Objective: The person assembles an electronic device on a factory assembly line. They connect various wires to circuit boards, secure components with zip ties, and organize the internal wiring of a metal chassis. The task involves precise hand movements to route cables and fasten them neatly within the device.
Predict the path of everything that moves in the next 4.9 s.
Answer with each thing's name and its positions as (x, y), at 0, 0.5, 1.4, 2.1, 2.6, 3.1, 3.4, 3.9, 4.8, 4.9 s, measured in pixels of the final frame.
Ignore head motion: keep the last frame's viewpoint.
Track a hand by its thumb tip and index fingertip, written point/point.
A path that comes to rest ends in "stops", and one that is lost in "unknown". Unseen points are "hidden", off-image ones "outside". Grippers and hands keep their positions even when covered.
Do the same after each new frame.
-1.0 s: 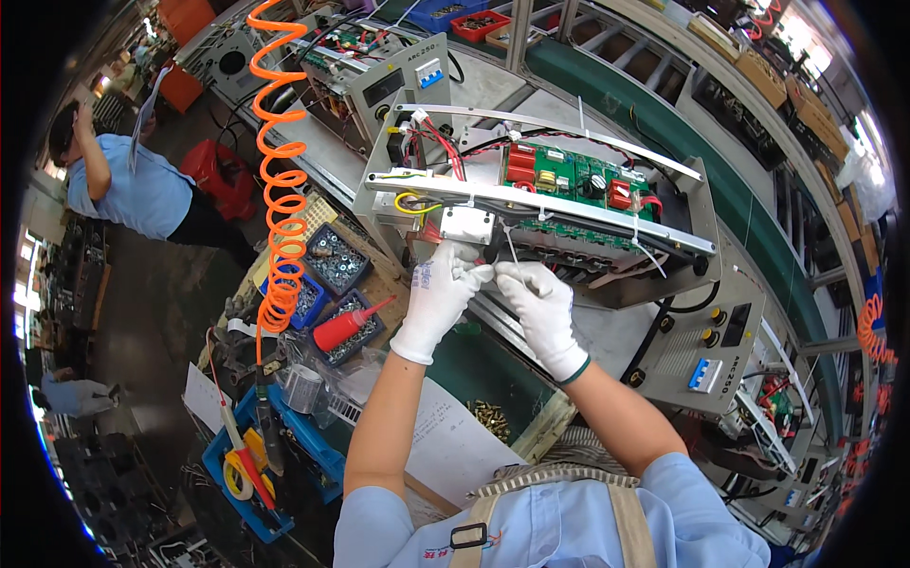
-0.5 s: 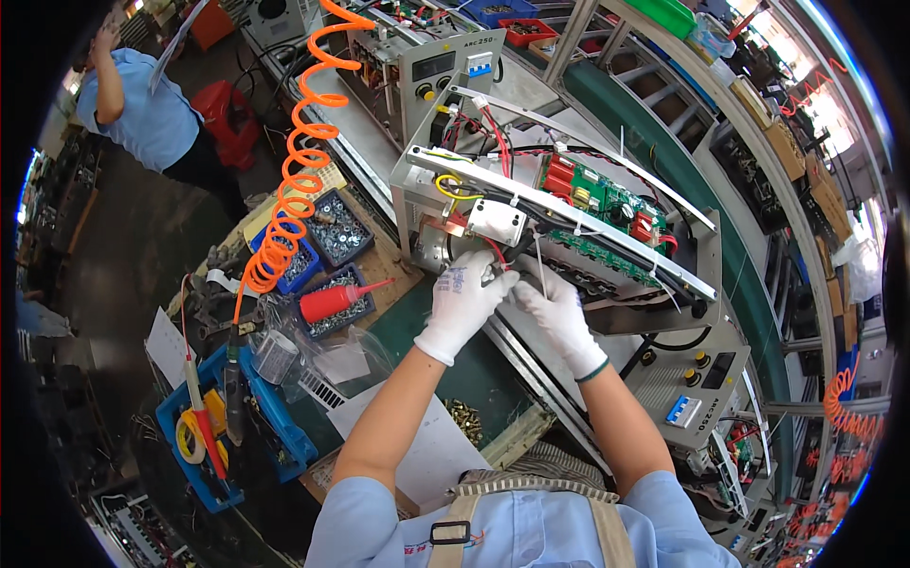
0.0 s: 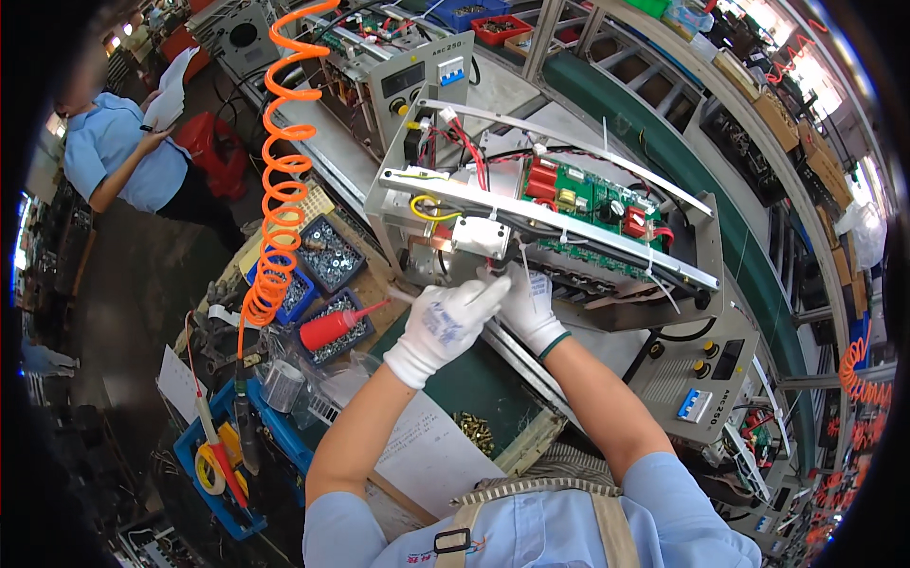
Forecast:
red wire bundle: (492, 266) (497, 275) (507, 294) (501, 284) (488, 289) (487, 285) (489, 277) stops
white zip tie: hidden hidden (483, 299) (472, 288) (463, 316) (468, 318) (481, 319) (492, 311) stops
left hand: (488, 302)/(493, 283) (465, 275)/(466, 268) (505, 347)/(504, 334) (498, 283)/(498, 295) (472, 260)/(470, 277) (459, 270)/(466, 271) (480, 286)/(478, 276) (487, 292)/(491, 281) (490, 285)/(488, 280) (490, 284)/(488, 279)
right hand: (480, 274)/(497, 268) (486, 271)/(495, 264) (536, 350)/(531, 332) (555, 314)/(553, 301) (522, 294)/(519, 284) (490, 298)/(491, 293) (510, 285)/(513, 282) (504, 272)/(506, 272) (507, 286)/(508, 280) (507, 287)/(508, 280)

